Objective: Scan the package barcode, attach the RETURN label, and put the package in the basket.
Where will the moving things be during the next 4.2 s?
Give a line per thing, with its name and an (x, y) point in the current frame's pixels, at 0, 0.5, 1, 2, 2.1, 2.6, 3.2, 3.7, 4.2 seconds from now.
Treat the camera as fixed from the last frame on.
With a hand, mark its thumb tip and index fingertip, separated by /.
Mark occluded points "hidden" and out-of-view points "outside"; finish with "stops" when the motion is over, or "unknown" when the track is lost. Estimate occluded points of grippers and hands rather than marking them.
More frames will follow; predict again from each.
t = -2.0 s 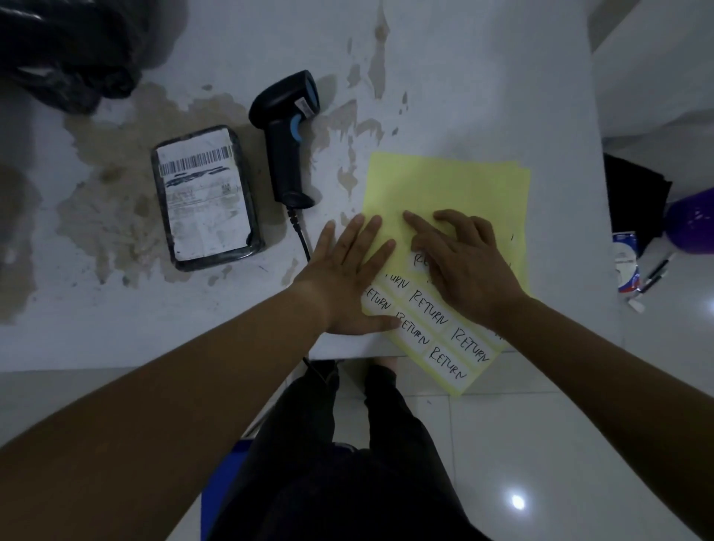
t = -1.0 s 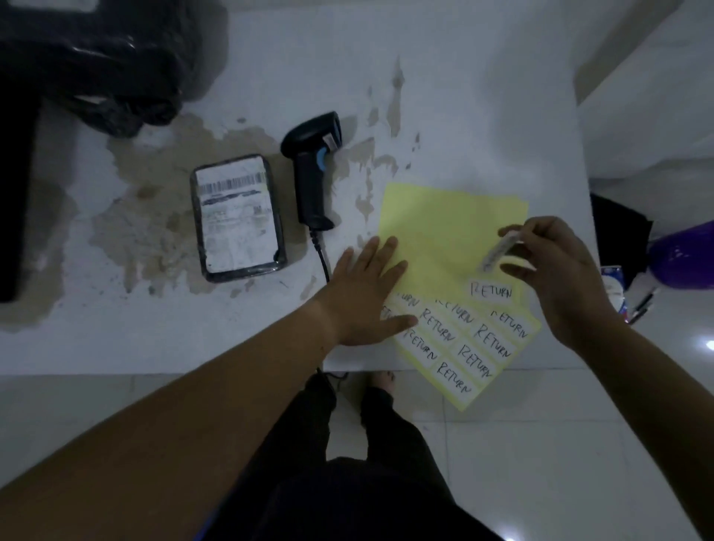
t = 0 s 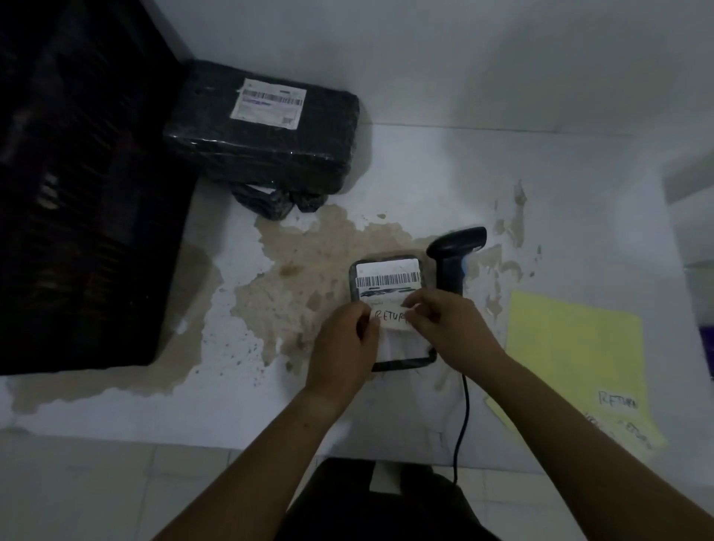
small flat black package with large shipping label: (392, 312) (390, 312) (390, 313) outside outside outside outside outside outside
white RETURN label: (394, 317) (390, 319) (388, 319) outside outside outside outside outside outside
left hand: (374, 315)/(371, 330) (375, 315)/(351, 318) (362, 306)/(365, 311) unknown
right hand: (407, 311)/(405, 309) (400, 315)/(415, 292) (407, 307)/(420, 297) outside unknown

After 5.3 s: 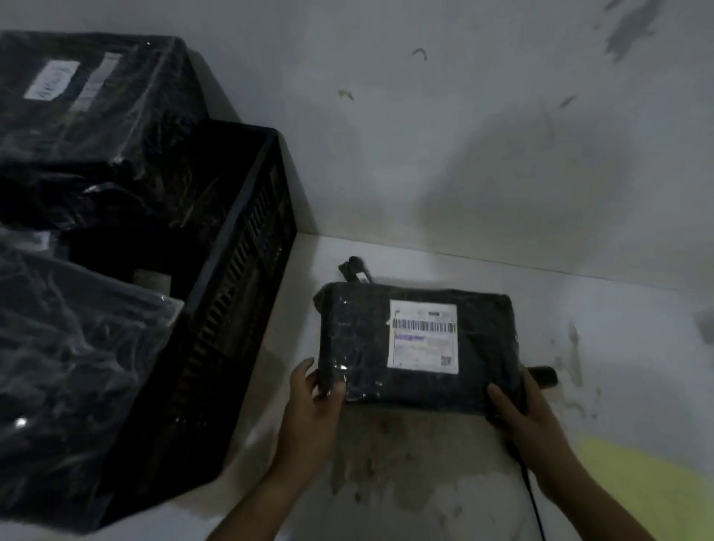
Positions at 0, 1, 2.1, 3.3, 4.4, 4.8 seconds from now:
large black wrapped package: (419, 348) (421, 429) (419, 423) (416, 424) (423, 431) (423, 431)
black barcode scanner: (535, 385) (521, 399) outside (563, 459) (531, 413) (531, 413)
left hand: (337, 388)/(323, 366) (365, 498)/(329, 449) (394, 482)/(330, 426) (399, 483)/(330, 427) (553, 539)/(545, 472) outside/(637, 526)
right hand: (488, 385)/(504, 358) (497, 410)/(519, 405) outside (536, 473)/(546, 455) (699, 529)/(701, 504) outside

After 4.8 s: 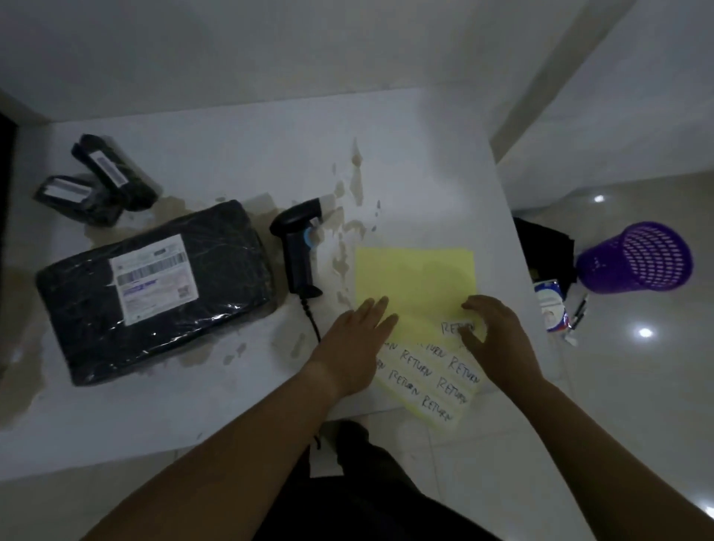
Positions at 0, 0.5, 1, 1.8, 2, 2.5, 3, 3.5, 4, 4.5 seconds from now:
white RETURN label: (457, 328) (457, 328) (457, 328) (455, 329) (461, 327) (476, 323) (467, 329) (210, 317) (142, 308) (147, 299)
left hand: (372, 346)/(392, 307) (380, 345)/(392, 308) (379, 347)/(392, 309) (377, 346)/(392, 311) (377, 346)/(391, 311) (376, 345)/(391, 311) (415, 300)/(409, 292) (198, 313)/(202, 322) (122, 322)/(122, 336) (133, 310)/(131, 316)
right hand: (463, 335)/(465, 310) (460, 341)/(442, 317) (460, 339)/(441, 315) (454, 334)/(442, 316) (444, 328)/(438, 317) (480, 318)/(473, 309) (483, 312)/(485, 320) (214, 321)/(222, 280) (164, 300)/(164, 292) (160, 296)/(166, 285)

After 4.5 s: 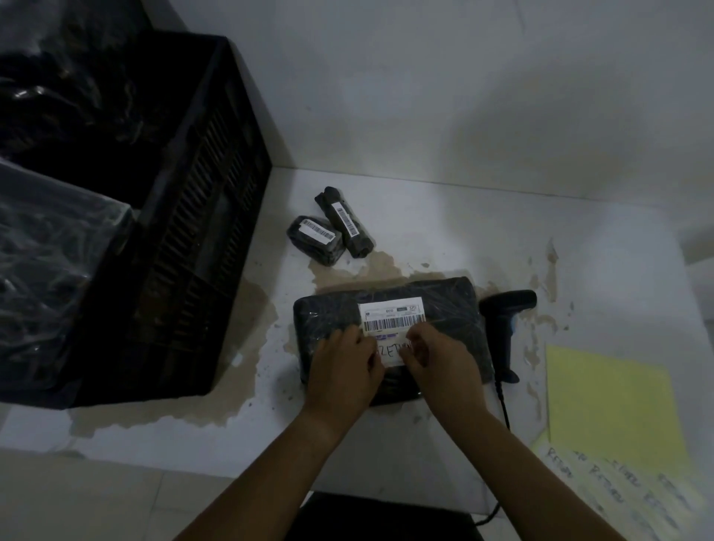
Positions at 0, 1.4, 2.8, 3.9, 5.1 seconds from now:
large black wrapped package: (393, 340) (415, 354) outside outside hidden
white RETURN label: (393, 350) (416, 362) outside outside hidden
left hand: (375, 356)/(370, 360) (343, 384)/(327, 346) outside outside (325, 239)/(285, 211)
right hand: (402, 351)/(409, 341) (479, 369)/(494, 334) outside outside (470, 324)/(526, 293)

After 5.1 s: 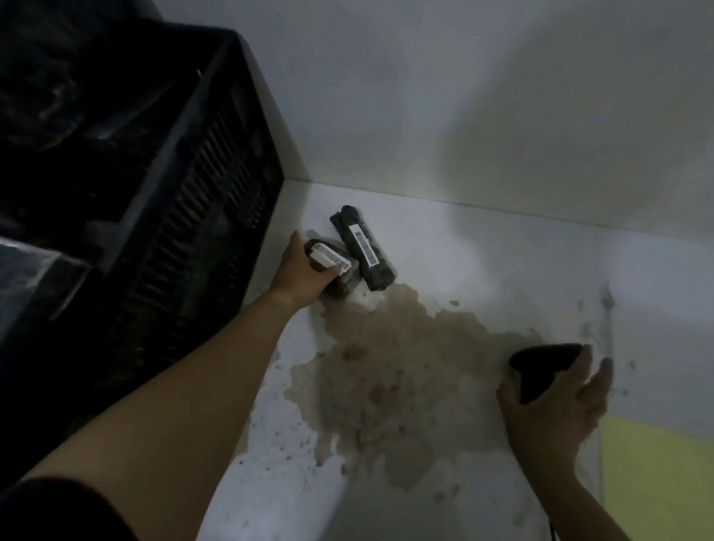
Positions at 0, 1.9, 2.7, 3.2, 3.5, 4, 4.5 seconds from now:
tiny oblong black package with barcode: (332, 264) (460, 384) (449, 401) (428, 433) stops
black barcode scanner: (540, 377) outside (599, 428) (506, 365) (502, 371) stops
mostly empty yellow backing sheets: (660, 482) (660, 482) (660, 482) (660, 482) (660, 482) (660, 482) (683, 431)
left hand: (339, 268)/(295, 232) (408, 392)/(430, 365) (421, 400)/(420, 383) (399, 415)/(394, 409) (403, 424)/(397, 414) outside outside
right hand: (509, 385)/(585, 354) outside (588, 486)/(600, 429) (487, 393)/(516, 364) (496, 394)/(524, 368) outside (703, 527)/outside

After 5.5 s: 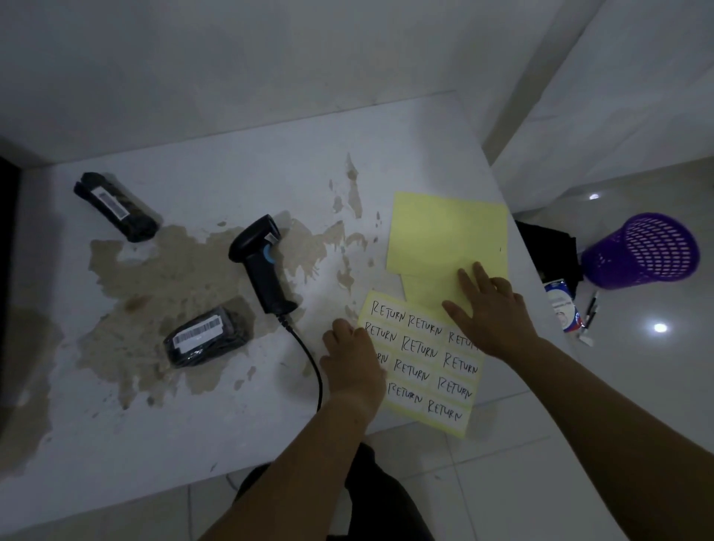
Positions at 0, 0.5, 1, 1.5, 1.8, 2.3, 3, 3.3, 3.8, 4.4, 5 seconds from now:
white RETURN label: (388, 312) (357, 268) (377, 303) (375, 309) (375, 309) (375, 309) (375, 309) (375, 309) (374, 310) (381, 298) (227, 349)
yellow sheet full of RETURN labels: (418, 363) (396, 323) (415, 342) stops
mostly empty yellow backing sheets: (448, 245) (441, 263) (421, 317) stops
left hand: (382, 364)/(362, 340) (352, 313)/(333, 282) (380, 349)/(356, 318) (371, 341)/(356, 293) (368, 348)/(352, 285) (367, 352)/(349, 285) (364, 358)/(354, 289) (368, 359)/(363, 287) (366, 361)/(358, 286) (363, 359)/(335, 288) (214, 353)/(213, 368)
right hand: (447, 301)/(464, 268) (471, 320)/(468, 304) (495, 384)/(491, 374) (392, 310)/(392, 289) (394, 313)/(393, 299) (392, 315)/(393, 300) (390, 315)/(393, 299) (389, 309)/(393, 307) (392, 309)/(389, 310) (403, 288)/(387, 296) (242, 327)/(251, 339)

